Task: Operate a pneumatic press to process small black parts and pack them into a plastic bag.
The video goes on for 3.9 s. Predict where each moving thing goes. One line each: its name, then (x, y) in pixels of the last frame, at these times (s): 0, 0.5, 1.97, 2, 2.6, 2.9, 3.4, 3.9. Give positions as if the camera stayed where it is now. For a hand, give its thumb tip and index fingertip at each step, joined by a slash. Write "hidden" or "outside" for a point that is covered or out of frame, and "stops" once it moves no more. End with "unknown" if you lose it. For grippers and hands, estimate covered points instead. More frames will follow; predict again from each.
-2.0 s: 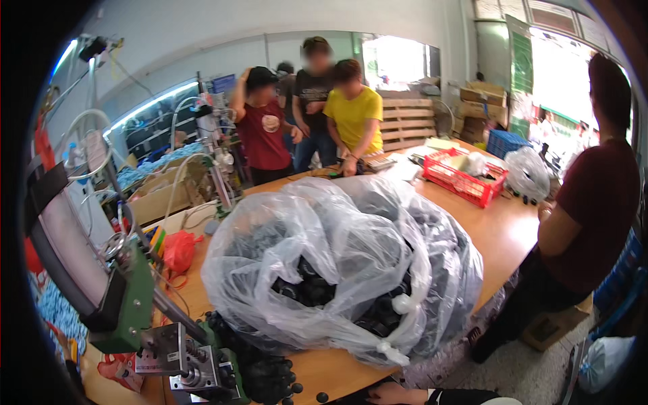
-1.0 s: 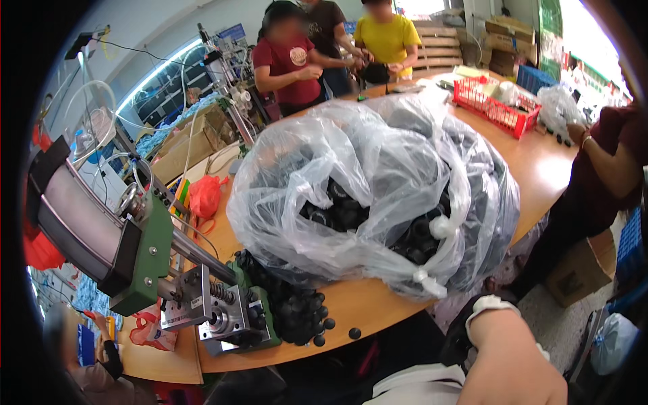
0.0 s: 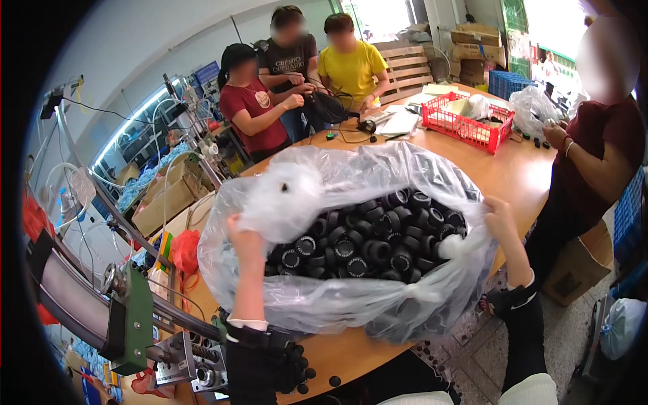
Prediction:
large clear plastic bag of black toy tires: (349, 243) (351, 241) (341, 248) (343, 248) (363, 242) (362, 238) (349, 237) (326, 267)
left hand: (251, 216)/(251, 213) (305, 238)/(306, 220) (371, 299)/(353, 256) (374, 306)/(361, 264) (408, 331)/(395, 293) (384, 311)/(389, 293) (414, 328)/(414, 298) (299, 294)/(239, 293)
right hand: (483, 217)/(479, 211) (430, 229)/(430, 206) (446, 189)/(450, 164) (429, 211)/(428, 186) (508, 246)/(508, 234) (457, 282)/(483, 273) (432, 286)/(437, 278) (485, 281)/(497, 261)

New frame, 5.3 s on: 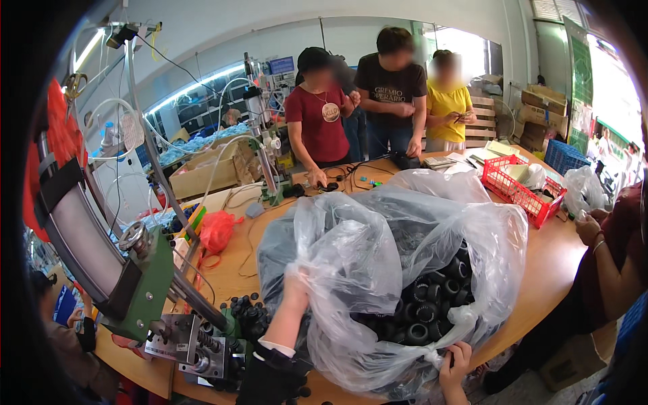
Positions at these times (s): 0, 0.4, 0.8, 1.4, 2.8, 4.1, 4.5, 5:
large clear plastic bag of black toy tires: (390, 283) (391, 285) (376, 290) (381, 284) (391, 283) (390, 286) (385, 285) (392, 281)
left hand: (310, 266)/(316, 260) (297, 294)/(307, 280) (284, 267)/(288, 246) (369, 312)/(384, 269) (392, 377)/(411, 328) (395, 399)/(403, 376) (400, 386)/(412, 370) (397, 394)/(404, 382)
right hand: (449, 354)/(450, 350) (462, 348)/(465, 337) (484, 275)/(495, 258) (453, 261)/(446, 248) (487, 260)/(486, 231) (399, 398)/(428, 368) (404, 380)/(426, 359) (423, 310)/(426, 282)

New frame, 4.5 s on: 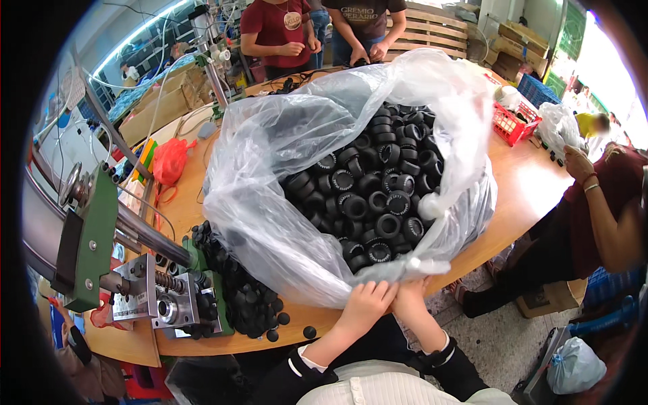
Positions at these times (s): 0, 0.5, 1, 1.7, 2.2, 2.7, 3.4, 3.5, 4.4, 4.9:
large clear plastic bag of black toy tires: (352, 184) (360, 178) (362, 181) (363, 177) stops
left hand: (382, 300)/(392, 281) (380, 311)/(386, 296) (431, 236)/(420, 208) (435, 217)/(435, 191) (436, 223)/(432, 216) (425, 215)/(422, 209) (441, 226)/(441, 213) (440, 225)/(439, 213) (429, 219)/(429, 215) (428, 225)/(428, 223)
right hand: (384, 293)/(404, 269) (401, 209)/(402, 174) (475, 191)/(477, 189) (465, 198)/(460, 199) (459, 219)/(459, 212) (434, 238)/(438, 220) (452, 218)/(452, 212) (450, 217)/(450, 210) (448, 232)/(447, 211) (450, 218)/(453, 208)

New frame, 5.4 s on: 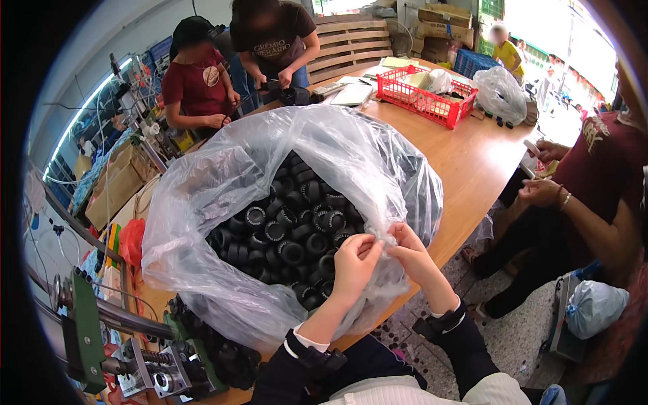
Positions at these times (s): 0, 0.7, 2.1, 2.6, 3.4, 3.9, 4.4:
left hand: (378, 244)/(371, 238) (381, 249)/(375, 236) (377, 262)/(378, 249) (373, 272)/(382, 263) (365, 266)/(369, 260) (361, 256)/(359, 247) (407, 260)/(396, 225)
right hand: (388, 246)/(389, 232) (386, 248)/(385, 243) (379, 244)/(375, 242) (381, 238)/(376, 228) (381, 241)/(381, 225) (387, 233)/(391, 211) (429, 255)/(409, 230)

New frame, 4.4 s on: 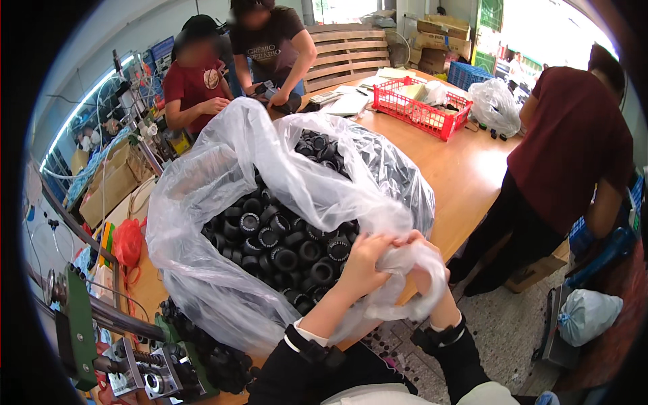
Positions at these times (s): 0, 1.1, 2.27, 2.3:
left hand: (398, 269)/(388, 234) (373, 242)/(383, 230) (375, 249)/(374, 237) (378, 252)/(375, 238)
right hand: (420, 263)/(401, 239) (408, 257)/(401, 248) (389, 244)/(375, 252) (389, 238)/(372, 242)

